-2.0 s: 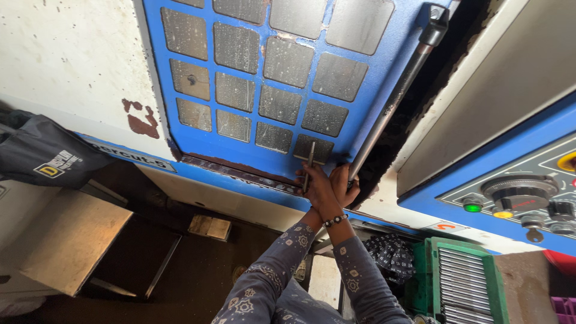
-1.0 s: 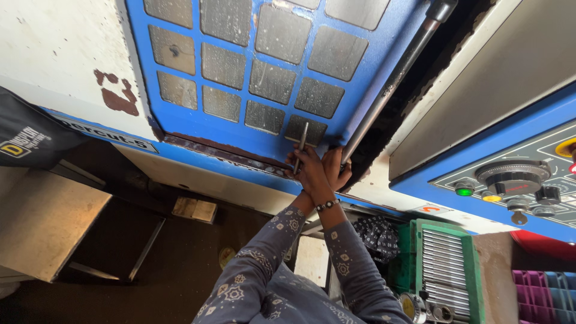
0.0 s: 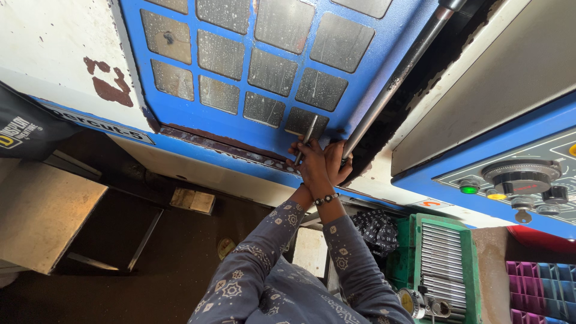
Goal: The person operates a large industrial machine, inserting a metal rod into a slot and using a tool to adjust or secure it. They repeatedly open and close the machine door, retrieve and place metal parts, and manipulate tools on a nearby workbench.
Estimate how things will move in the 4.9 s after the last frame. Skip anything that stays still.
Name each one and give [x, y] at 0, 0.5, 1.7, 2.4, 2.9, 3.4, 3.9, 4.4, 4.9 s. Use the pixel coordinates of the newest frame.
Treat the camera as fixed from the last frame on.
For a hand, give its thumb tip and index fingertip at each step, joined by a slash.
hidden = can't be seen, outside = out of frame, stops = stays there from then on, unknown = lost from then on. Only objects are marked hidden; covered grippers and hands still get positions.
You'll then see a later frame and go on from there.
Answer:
blue sliding machine door with windows: [265, 67] [267, 69] [267, 68] [267, 71] [267, 70] [267, 70] [267, 71] [263, 78] [251, 82]
short steel rod: [305, 140] [305, 141] [311, 141] [308, 143] [307, 144] [306, 145] [293, 144] [293, 150] [294, 133]
right hand: [300, 145]/[300, 139] [300, 142]/[300, 140] [301, 144]/[302, 141] [301, 144]/[300, 139] [301, 144]/[300, 141] [300, 146]/[298, 139] [293, 154]/[296, 135] [294, 154]/[293, 144] [296, 130]/[296, 129]

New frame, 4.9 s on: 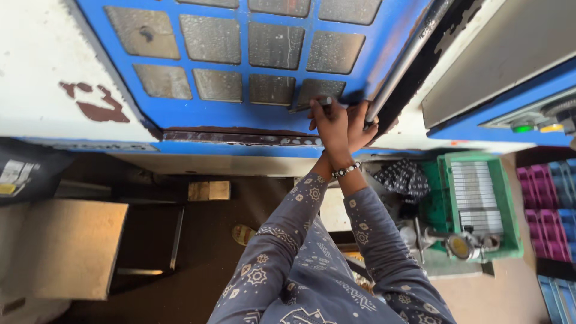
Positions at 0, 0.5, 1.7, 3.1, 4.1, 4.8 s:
blue sliding machine door with windows: [248, 59] [182, 36] outside [138, 6] [146, 14] [149, 27]
short steel rod: [311, 105] [282, 111] [277, 121] [227, 66] [245, 48] [232, 53]
left hand: [375, 125]/[369, 104] [351, 120]/[338, 100] [233, 94]/[209, 67] [195, 96]/[172, 70] [193, 96]/[174, 78] [194, 105]/[170, 86]
right hand: [312, 102]/[311, 100] [282, 106]/[284, 109] [263, 103]/[252, 109] [235, 41]/[230, 45] [246, 33]/[242, 41] [218, 61]/[241, 41]

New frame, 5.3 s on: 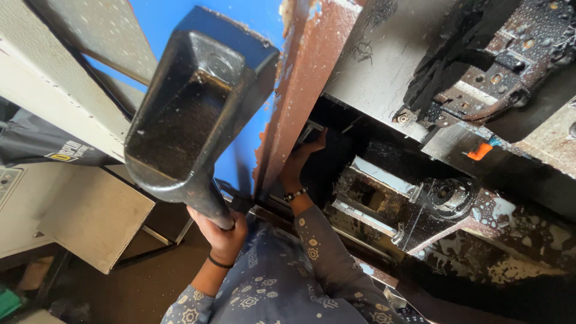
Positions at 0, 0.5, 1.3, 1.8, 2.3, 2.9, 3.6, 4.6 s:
blue sliding machine door with windows: [216, 99] [203, 135] [261, 225] outside outside outside outside hidden
short steel rod: [308, 133] [313, 134] outside outside outside hidden hidden hidden
left hand: [230, 211]/[212, 196] [236, 205]/[226, 192] [303, 231]/[296, 216] [388, 292]/[389, 269] outside outside outside outside
right hand: [274, 138]/[323, 133] [298, 143]/[321, 131] outside outside outside outside outside outside

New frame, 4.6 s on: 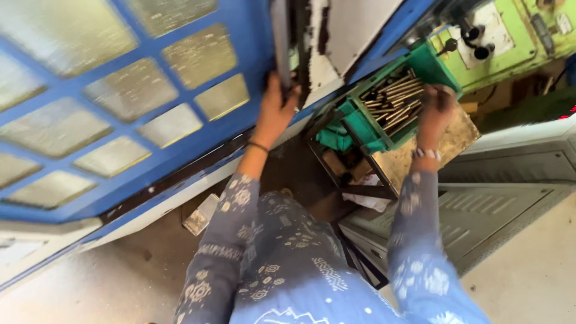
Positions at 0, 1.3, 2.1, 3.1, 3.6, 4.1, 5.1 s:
blue sliding machine door with windows: [135, 95] [32, 130] [36, 178] [37, 165] [30, 154] [11, 155] outside
short steel rod: hidden [150, 105] [124, 86] [81, 84] [77, 83] [83, 83] [83, 83]
short steel rod: hidden hidden [109, 83] [116, 108] [117, 108] [222, 91] [319, 100]
left hand: [297, 89]/[286, 75] [108, 175]/[105, 179] [85, 195]/[79, 200] [81, 194]/[76, 200] [82, 191]/[77, 198] [81, 187]/[77, 192] [69, 177]/[52, 182]
right hand: [433, 91]/[435, 87] [130, 75]/[122, 85] [123, 58]/[118, 74] [105, 128]/[103, 73] [94, 119]/[94, 70] [226, 91]/[221, 91] [416, 82]/[423, 47]

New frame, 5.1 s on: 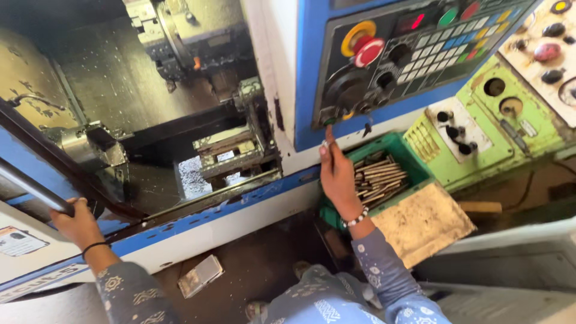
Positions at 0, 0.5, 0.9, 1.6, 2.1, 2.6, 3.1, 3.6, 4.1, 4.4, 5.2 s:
blue sliding machine door with windows: [36, 184] [55, 146] [102, 132] [116, 150] [116, 150] hidden hidden hidden hidden hidden hidden
short steel rod: [279, 165] [322, 172] [317, 189] [210, 261] outside outside outside outside outside outside outside
left hand: [83, 196]/[71, 197] [172, 177]/[152, 183] [255, 165]/[236, 152] [194, 274]/[200, 258] outside outside outside outside outside outside outside
right hand: [323, 148]/[331, 125] [333, 176]/[325, 174] [319, 193]/[311, 190] [207, 269]/[215, 264] outside outside outside outside outside outside outside

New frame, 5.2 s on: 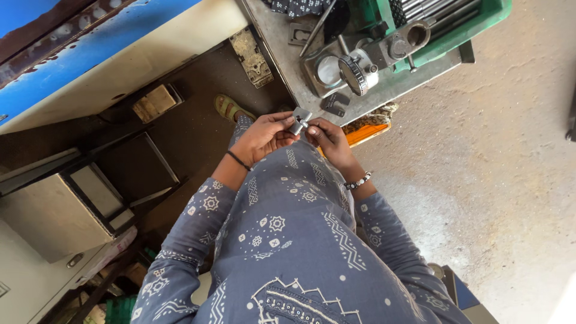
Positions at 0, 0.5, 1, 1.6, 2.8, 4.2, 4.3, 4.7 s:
short steel rod: [317, 29] [317, 29] [317, 29] [317, 29] [348, 83] [353, 77] [354, 82] [368, 128]
short steel rod: [314, 130] [312, 134] [343, 129] [258, 109] [180, 88] [170, 94] [173, 95] [204, 103]
flat metal snap gauge: [299, 121] [305, 124] [306, 99] stops
left hand: [290, 118]/[298, 116] [296, 122]/[304, 118] [302, 108]/[299, 99] [270, 105]/[270, 105] [189, 88]/[192, 83] [180, 92]/[182, 89] [182, 93]/[183, 91] [217, 104]/[213, 107]
right hand: [311, 130]/[305, 130] [310, 135]/[304, 131] [337, 120]/[335, 117] [304, 71]/[314, 66] [334, 80]/[343, 73] [340, 74]/[345, 71] [339, 79]/[344, 75] [349, 111]/[362, 127]

